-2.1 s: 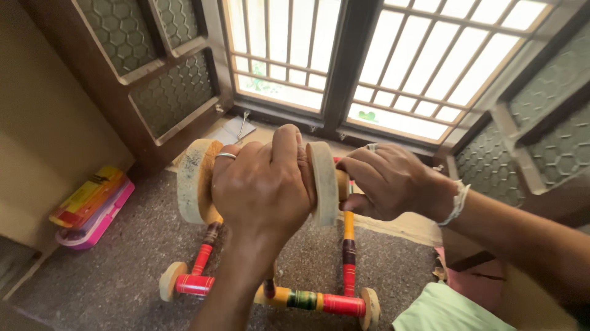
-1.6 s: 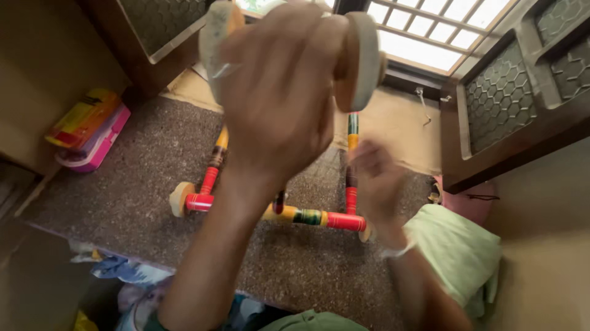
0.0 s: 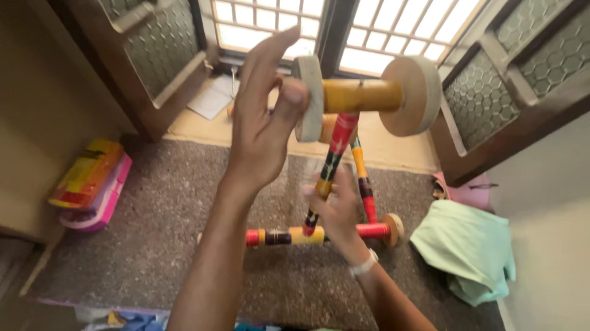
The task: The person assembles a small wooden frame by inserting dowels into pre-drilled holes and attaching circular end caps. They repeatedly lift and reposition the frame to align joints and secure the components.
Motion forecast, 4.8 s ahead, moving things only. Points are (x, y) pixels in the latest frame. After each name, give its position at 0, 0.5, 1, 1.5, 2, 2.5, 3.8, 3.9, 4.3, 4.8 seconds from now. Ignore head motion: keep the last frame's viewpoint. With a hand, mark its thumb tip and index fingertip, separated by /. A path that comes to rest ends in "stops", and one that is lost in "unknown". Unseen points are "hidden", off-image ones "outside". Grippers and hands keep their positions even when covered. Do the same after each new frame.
colorful wooden walker frame with wheels: (330, 167) (324, 168) (327, 168) (334, 169) (344, 201) (353, 203) (365, 203) (364, 205) (363, 193) (364, 198)
left hand: (296, 89)/(297, 43) (298, 93)/(294, 72) (302, 96)/(296, 79) (323, 93)/(308, 71) (365, 132)/(336, 107) (343, 126)/(325, 157) (324, 119)/(335, 137) (314, 106)/(334, 149) (317, 105)/(340, 148) (329, 112)/(327, 151)
right hand: (309, 192)/(321, 173) (359, 104)/(360, 93) (351, 118)/(348, 86) (366, 106)/(365, 86) (390, 110)/(382, 88) (403, 77)/(386, 62) (342, 52)/(331, 60) (345, 58)/(333, 59) (340, 55)/(332, 64) (344, 47)/(338, 55)

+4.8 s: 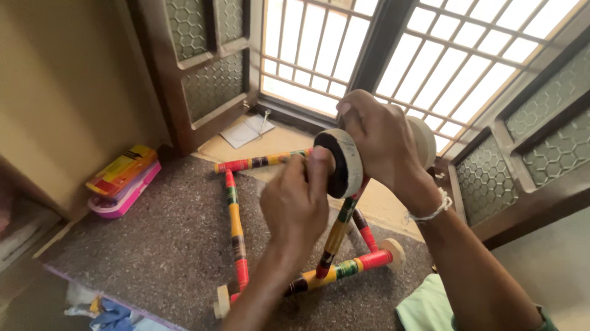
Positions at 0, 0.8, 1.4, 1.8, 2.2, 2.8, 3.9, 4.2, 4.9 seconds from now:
colorful wooden walker frame with wheels: (341, 223) (338, 227) (336, 225) (337, 225) (336, 229) (333, 235) (342, 219) (345, 224) (343, 217)
left hand: (323, 148)/(320, 180) (324, 152)/(315, 176) (320, 140)/(324, 180) (321, 141)/(319, 178) (315, 137)/(322, 173) (287, 146)/(302, 182) (314, 153)/(309, 178) (308, 154)/(312, 190) (313, 149)/(316, 185)
right hand: (345, 107)/(342, 111) (343, 106)/(339, 109) (344, 103)/(340, 106) (345, 101)/(341, 105) (349, 154)/(337, 133) (338, 197)/(348, 174) (339, 186)/(329, 151) (344, 180)/(341, 155) (326, 172)/(339, 159)

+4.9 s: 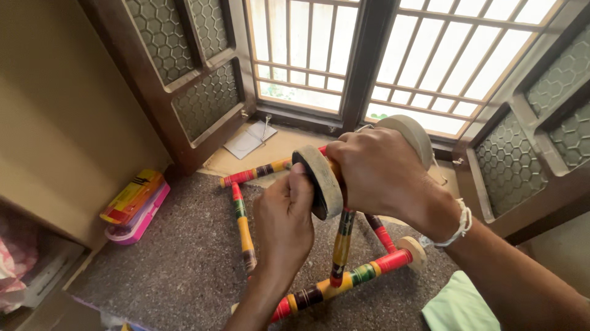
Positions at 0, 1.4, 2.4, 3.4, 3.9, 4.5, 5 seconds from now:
colorful wooden walker frame with wheels: (344, 234) (337, 246) (338, 250) (342, 250) (343, 254) (346, 263) (350, 257)
left hand: (301, 165)/(311, 200) (294, 168)/(308, 221) (290, 164)/(296, 203) (285, 172)/(294, 200) (268, 200)/(290, 220) (273, 211)/(289, 231) (279, 233)/(288, 241)
right hand: (321, 185)/(335, 168) (325, 190)/(336, 168) (325, 195)/(334, 171) (317, 195)/(334, 174) (363, 179)/(322, 141) (376, 204)/(338, 153) (379, 234)/(369, 192)

